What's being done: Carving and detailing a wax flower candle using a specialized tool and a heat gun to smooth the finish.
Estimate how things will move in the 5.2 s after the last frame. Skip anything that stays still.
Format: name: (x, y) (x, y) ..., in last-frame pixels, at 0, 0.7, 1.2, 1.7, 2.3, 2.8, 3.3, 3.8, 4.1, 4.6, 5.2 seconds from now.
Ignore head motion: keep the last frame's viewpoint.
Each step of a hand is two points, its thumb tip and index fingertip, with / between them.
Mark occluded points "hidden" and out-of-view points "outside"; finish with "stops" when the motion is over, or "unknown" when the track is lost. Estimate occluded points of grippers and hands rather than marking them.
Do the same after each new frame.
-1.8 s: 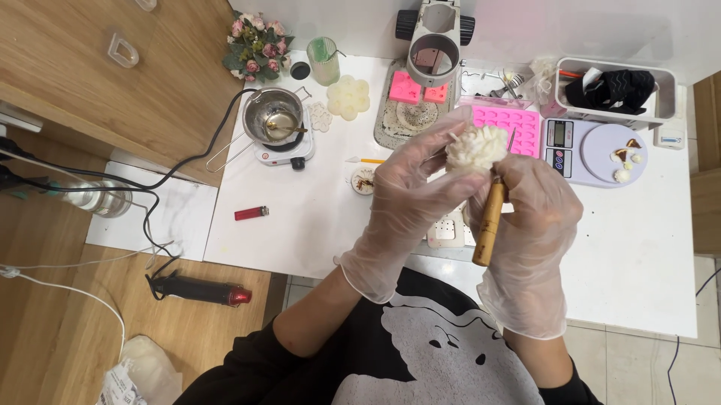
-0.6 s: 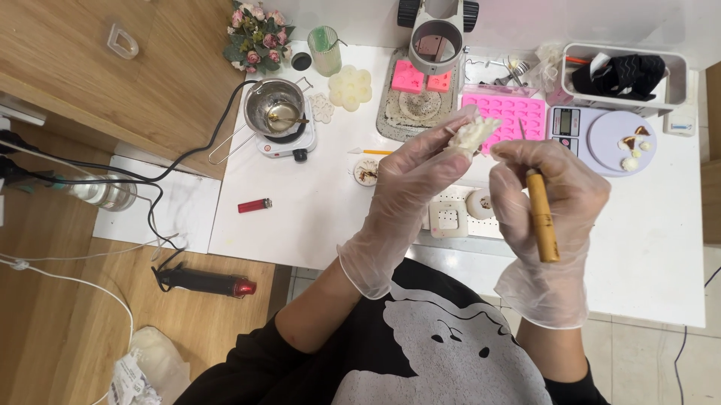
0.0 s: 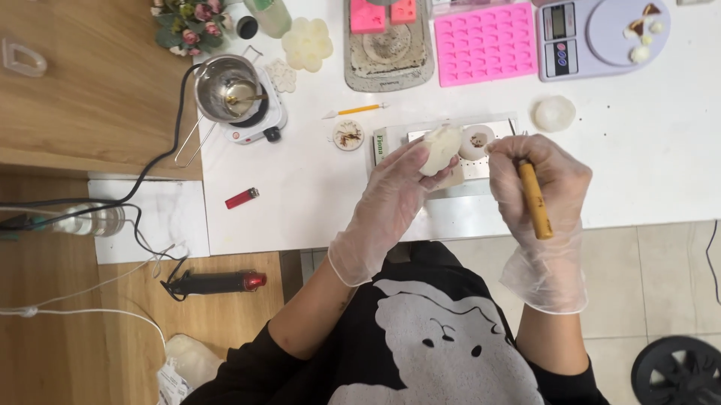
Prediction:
white wax flower candle: (440, 149) (364, 169) (367, 186) (416, 182) (424, 186) (425, 179) (402, 143) (288, 112) (258, 98) (282, 141) (322, 175)
wooden-handled awl: (533, 194) (567, 159) (576, 149) (564, 170) (572, 168) (422, 136) stops
square white mold base: (451, 173) (451, 173) (451, 173) (451, 173) (451, 173) (444, 196) (435, 173) (281, 157) (241, 142) (257, 167) (309, 169)
left hand: (417, 150)/(443, 133) (363, 164)/(383, 153) (377, 185)/(385, 164) (445, 192)/(434, 152) (452, 204)/(434, 156) (453, 205)/(431, 162) (435, 202)/(396, 149) (246, 221)/(205, 151) (152, 225)/(120, 140) (200, 193)/(146, 149) (265, 202)/(243, 171)
right hand: (494, 153)/(495, 151) (557, 179)/(557, 181) (563, 163)/(573, 180) (556, 187)/(563, 196) (560, 187)/(569, 195) (484, 199)/(483, 188) (445, 144)/(421, 144) (254, 153)/(228, 159) (164, 128)/(153, 152) (202, 136)/(193, 160) (270, 180)/(286, 181)

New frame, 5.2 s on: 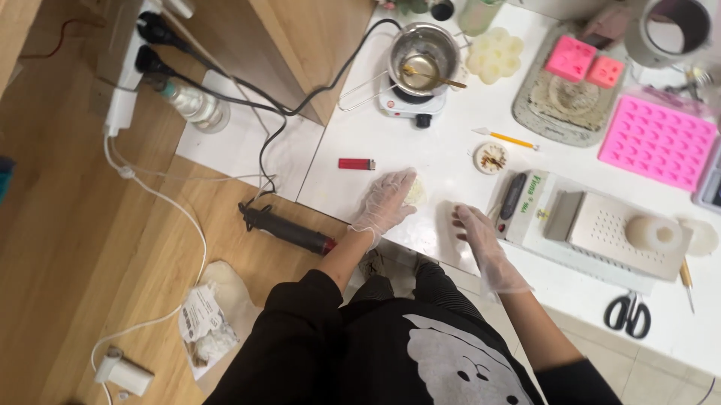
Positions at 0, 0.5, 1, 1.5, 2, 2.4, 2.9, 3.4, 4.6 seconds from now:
white wax flower candle: (415, 190) (437, 188) (437, 188) (437, 188) (437, 188) (446, 198) (436, 200) (433, 207) (366, 270)
square white mold base: (435, 191) (437, 199) (437, 199) (437, 199) (437, 199) hidden hidden hidden (450, 210)
black heat gun with red nozzle: (288, 231) (288, 231) (302, 265) (466, 238) outside outside outside outside (521, 219)
left hand: (413, 211)/(414, 171) (275, 276)/(285, 280) (271, 311)/(291, 267) (499, 241)/(480, 201) (444, 230)/(453, 207) (471, 222)/(482, 190) (454, 227)/(466, 195) (453, 223)/(472, 192) (365, 256)/(387, 261)
right hand: (466, 212)/(457, 211) (324, 239)/(328, 210) (330, 290)/(311, 256) (448, 286)/(463, 258) (634, 294)/(651, 261) (716, 345)/outside (662, 348)/(680, 314) (694, 311)/(712, 296) (437, 254)/(455, 215)

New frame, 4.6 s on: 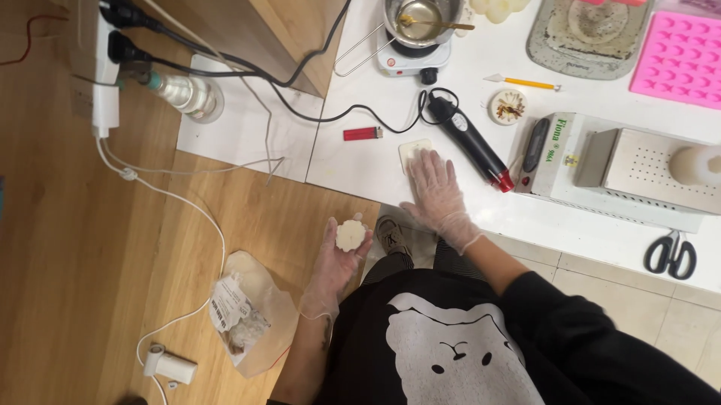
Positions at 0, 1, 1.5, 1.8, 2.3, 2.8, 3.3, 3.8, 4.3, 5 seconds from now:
white wax flower candle: (350, 235) (383, 170) (410, 170) (412, 169) (417, 175) (423, 173) (423, 172) (412, 167) stops
square white mold base: (416, 154) (406, 174) (416, 169) (412, 174) (416, 180) (422, 175) (426, 176) (415, 171) stops
black heat gun with red nozzle: (470, 141) (470, 141) (470, 141) (470, 141) (470, 141) (470, 141) (455, 133) (475, 148) (482, 167) (509, 178)
left hand: (329, 221)/(354, 220) (385, 165)/(375, 150) (429, 179)/(407, 145) (373, 151)/(392, 140) (403, 163)/(407, 158) (407, 168)/(409, 148) (422, 191)/(424, 151) (414, 177)/(422, 141) (437, 54)/(446, 20) (395, 123)/(394, 101)
right hand: (402, 200)/(408, 155) (421, 188)/(409, 164) (440, 174)/(420, 162) (437, 172)/(417, 152) (433, 181)/(425, 175) (432, 191)/(441, 170) (458, 158)/(477, 122) (468, 171)/(474, 151) (471, 187)/(468, 164) (492, 206)/(482, 167)

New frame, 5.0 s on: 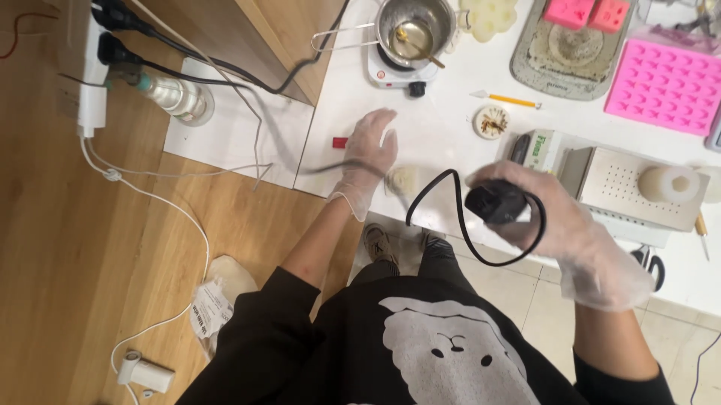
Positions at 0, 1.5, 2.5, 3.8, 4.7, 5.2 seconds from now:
white wax flower candle: (402, 180) (403, 183) (642, 171) (698, 163) stops
black heat gun with red nozzle: (497, 202) (630, 226) outside (416, 195) (409, 159) (409, 159)
perforated metal box: (642, 189) (642, 189) (642, 189) (642, 189) (642, 189) (614, 185)
round translucent silicone mold: (669, 185) (669, 185) (669, 185) (669, 185) (669, 185) (638, 179)
left hand: (394, 134)/(393, 113) (404, 200)/(403, 154) (601, 186)/(617, 152) (336, 174)/(341, 171) (503, 159)/(488, 154) (534, 153)/(512, 155)
right hand: (482, 225)/(474, 186) outside/(632, 198) outside (380, 190)/(389, 173) outside (679, 189)/(652, 187)

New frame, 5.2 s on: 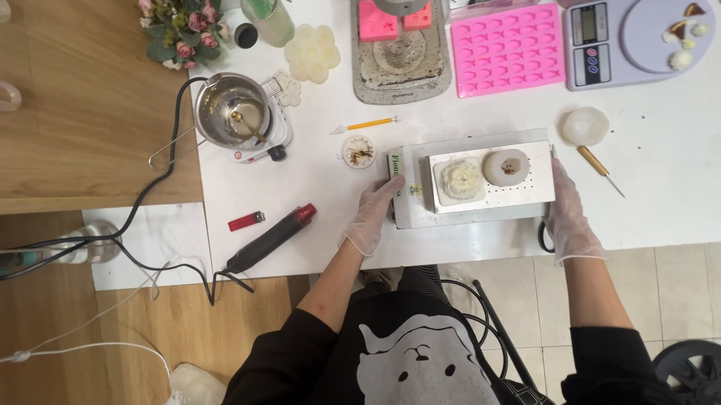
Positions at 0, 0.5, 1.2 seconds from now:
flat white Fiona box: (470, 186) (445, 200) (395, 207)
perforated metal box: (491, 177) (465, 195) (419, 193)
round translucent silicone mold: (506, 166) (478, 186) (429, 183)
left hand: (401, 178)/(398, 178) (375, 193)/(376, 192) (285, 192)/(278, 193)
right hand: (551, 159)/(543, 157) (526, 178)/(510, 173) (512, 157)/(507, 152)

